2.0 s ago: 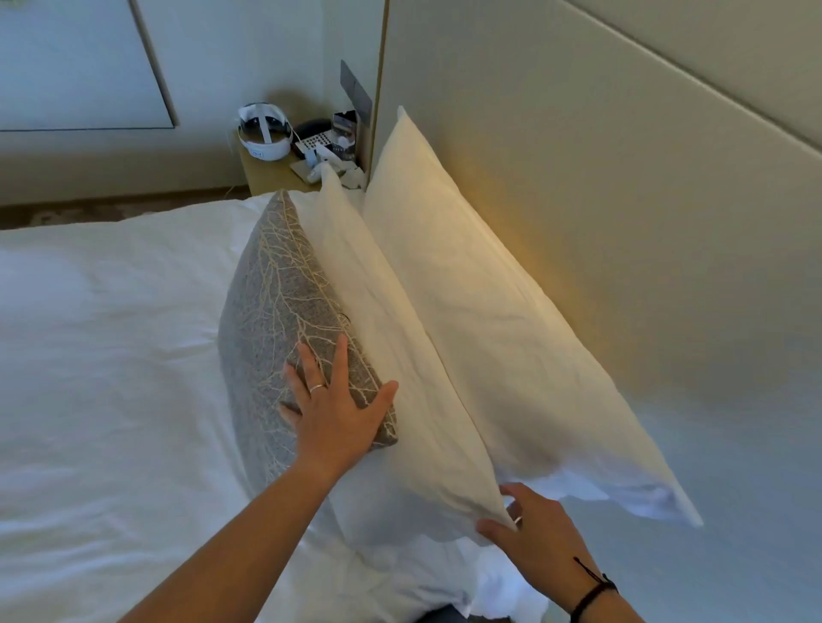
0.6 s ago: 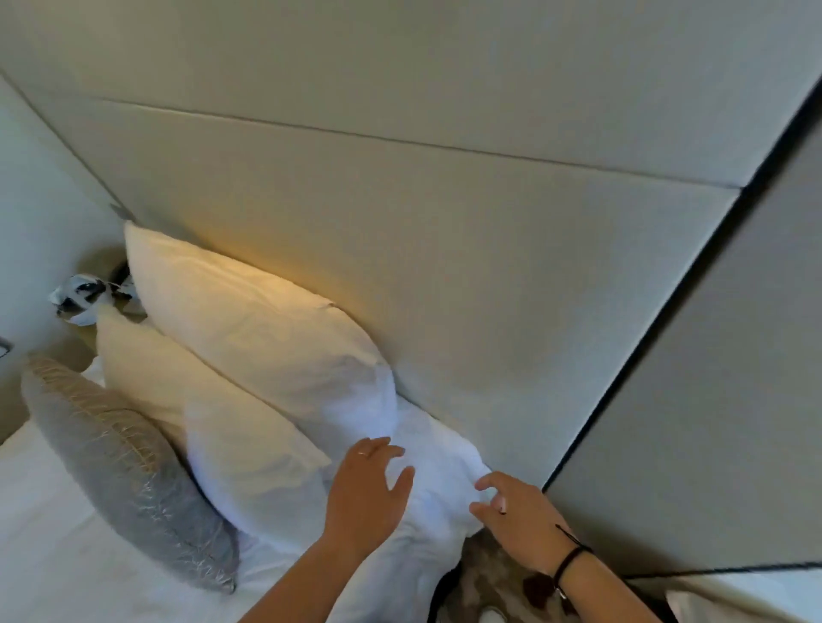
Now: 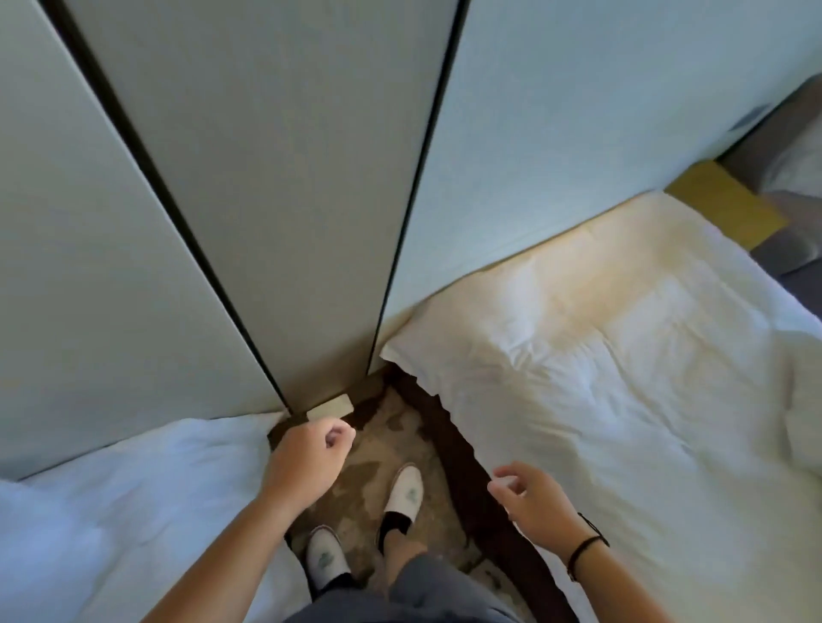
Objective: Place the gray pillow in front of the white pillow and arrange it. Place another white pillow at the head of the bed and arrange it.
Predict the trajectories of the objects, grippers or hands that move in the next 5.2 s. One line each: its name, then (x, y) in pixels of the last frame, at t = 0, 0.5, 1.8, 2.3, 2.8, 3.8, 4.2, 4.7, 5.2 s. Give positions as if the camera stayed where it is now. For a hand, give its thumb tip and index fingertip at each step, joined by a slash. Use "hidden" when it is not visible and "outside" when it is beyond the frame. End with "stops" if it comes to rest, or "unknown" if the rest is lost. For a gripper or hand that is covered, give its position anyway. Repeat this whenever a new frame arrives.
left hand: (350, 429)/(353, 434) (571, 518)/(557, 534) outside outside outside outside outside outside outside
right hand: (490, 487)/(492, 479) outside/(653, 618) outside outside outside outside outside outside outside

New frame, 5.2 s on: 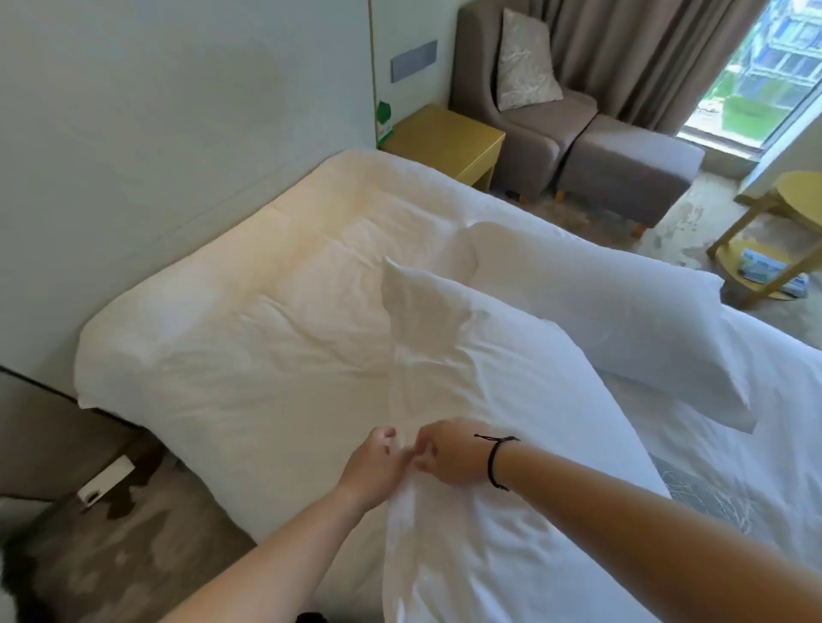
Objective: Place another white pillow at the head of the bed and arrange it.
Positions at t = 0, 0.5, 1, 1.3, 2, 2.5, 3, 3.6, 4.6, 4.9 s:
large white pillow: (507, 456) (472, 460) (426, 455) (337, 435) (308, 425) (235, 386) (223, 362) (213, 270) (154, 94) (145, 95)
left hand: (416, 447)/(395, 432) (401, 517)/(394, 544) (339, 414)/(321, 443) (297, 341)/(270, 363) (251, 389)/(231, 366) (214, 368)/(196, 372) (202, 349)/(196, 358) (183, 259)/(165, 270) (121, 173)/(133, 177) (131, 191)/(136, 183)
right hand: (414, 459)/(416, 451) (406, 486)/(389, 457) (368, 372)/(386, 379) (358, 321)/(376, 332) (337, 395)/(364, 348) (301, 355)/(321, 340) (308, 324)/(309, 334) (299, 249)/(293, 255) (162, 146)/(209, 138) (144, 155)/(178, 165)

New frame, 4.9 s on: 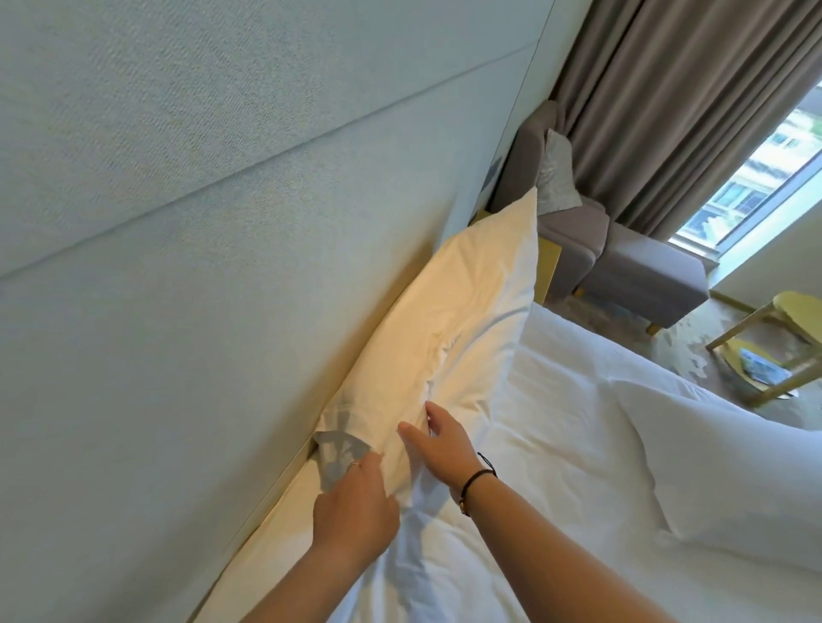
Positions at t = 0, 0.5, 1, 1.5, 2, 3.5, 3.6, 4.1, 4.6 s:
large white pillow: (437, 353) (438, 378) (444, 362) (428, 389) (552, 433) stops
small white pillow: (732, 469) (732, 469) (732, 469) (732, 469) (732, 469) (728, 483) (713, 488) (621, 555) (609, 542)
left hand: (392, 487)/(380, 461) (350, 459)/(338, 445) (429, 438)/(409, 455) (341, 426)/(307, 448) (522, 514)/(512, 464) (598, 557)/(578, 517) (614, 557)/(589, 505) outside outside
right hand: (399, 421)/(413, 408) (412, 443)/(418, 419) (449, 421)/(472, 414) (380, 427)/(399, 393) (545, 510)/(543, 489) (707, 547)/(700, 547) (703, 550)/(710, 559) outside outside/(770, 614)

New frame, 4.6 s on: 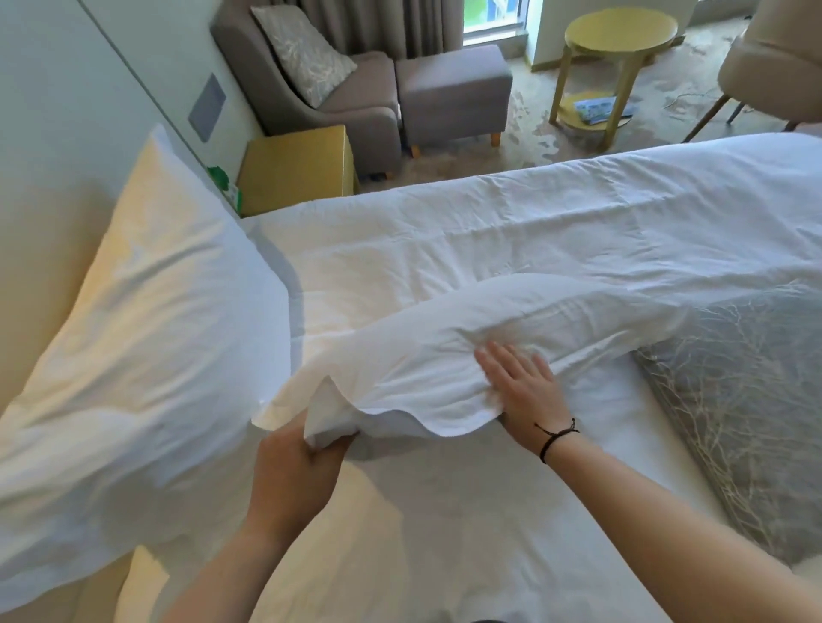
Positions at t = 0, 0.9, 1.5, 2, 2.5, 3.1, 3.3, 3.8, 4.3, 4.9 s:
small white pillow: (462, 360) (460, 353) (451, 342) (411, 427) (407, 448) (408, 437) (403, 414) (331, 355) (326, 344) (318, 349)
left hand: (346, 428)/(335, 435) (331, 409)/(345, 400) (289, 351)/(296, 347) (376, 372)/(346, 356) (371, 472)/(339, 478) (393, 497)/(376, 519) (364, 457)/(333, 481) (192, 336)/(184, 365) (240, 446)/(221, 452) (281, 444)/(267, 431)
right hand: (504, 398)/(481, 350) (486, 370)/(470, 333) (495, 337)/(502, 340) (410, 409)/(421, 414) (379, 440)/(329, 433) (347, 411)/(357, 410) (348, 367)/(356, 369) (228, 240)/(229, 239) (297, 448)/(334, 401) (382, 476)/(398, 456)

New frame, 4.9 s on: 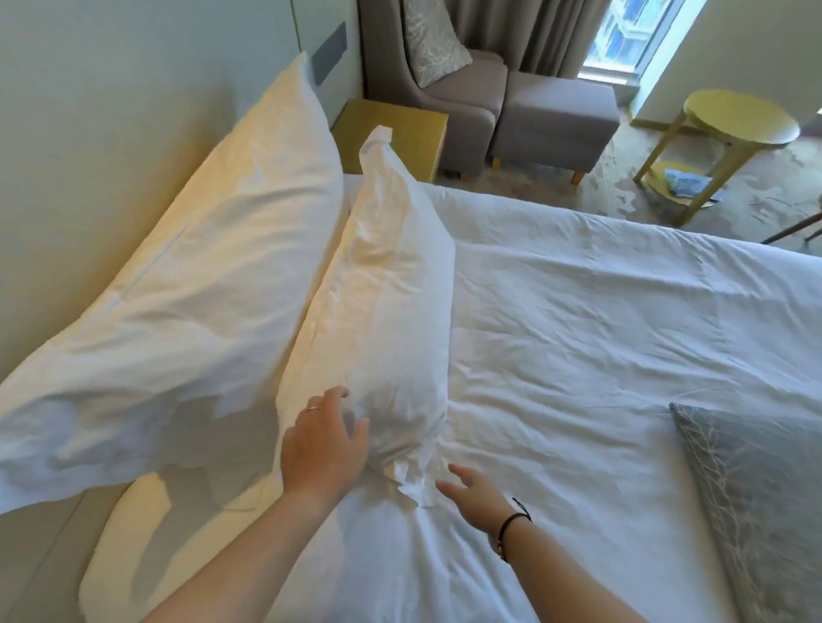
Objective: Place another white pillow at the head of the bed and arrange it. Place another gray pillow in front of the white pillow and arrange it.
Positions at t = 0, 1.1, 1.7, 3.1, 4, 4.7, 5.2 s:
large white pillow: (193, 315) (193, 315) (193, 315) (193, 315) (193, 315) (230, 288) (223, 292)
small white pillow: (379, 321) (379, 321) (379, 321) (379, 321) (381, 319) (376, 294) (376, 294)
gray branch-patterned pillow: (764, 514) outside outside (573, 335) (440, 294) stops
left hand: (363, 419)/(348, 399) (613, 524)/(607, 515) (634, 466)/(622, 471) (588, 336)/(551, 363) (315, 408)/(301, 402) (117, 349)/(84, 320) (48, 395)/(23, 427)
right hand: (437, 482)/(449, 465) outside (659, 494)/(663, 477) (623, 237)/(598, 245) (375, 346)/(392, 313) (221, 342)/(235, 320) (178, 351)/(227, 317)

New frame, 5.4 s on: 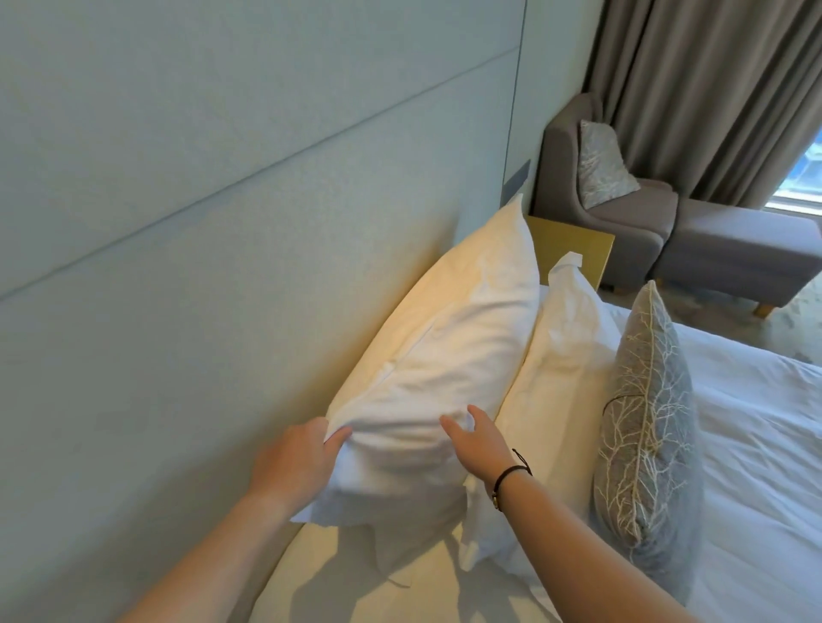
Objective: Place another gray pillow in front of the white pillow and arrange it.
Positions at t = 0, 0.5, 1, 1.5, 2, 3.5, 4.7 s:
large white pillow: (430, 366) (412, 384) (424, 370) (432, 355) (420, 344) (397, 367) (416, 359)
left hand: (345, 420)/(318, 453) (295, 427)/(258, 452) (407, 325)/(378, 349) (427, 247)/(431, 250) (406, 263)/(407, 251) (219, 444)/(228, 436) (422, 244)/(432, 239)
right hand: (442, 411)/(468, 400) (406, 397)/(436, 381) (433, 382)/(459, 373) (476, 352)/(497, 353) (450, 344)/(475, 345) (363, 364)/(378, 335) (469, 393)/(492, 373)

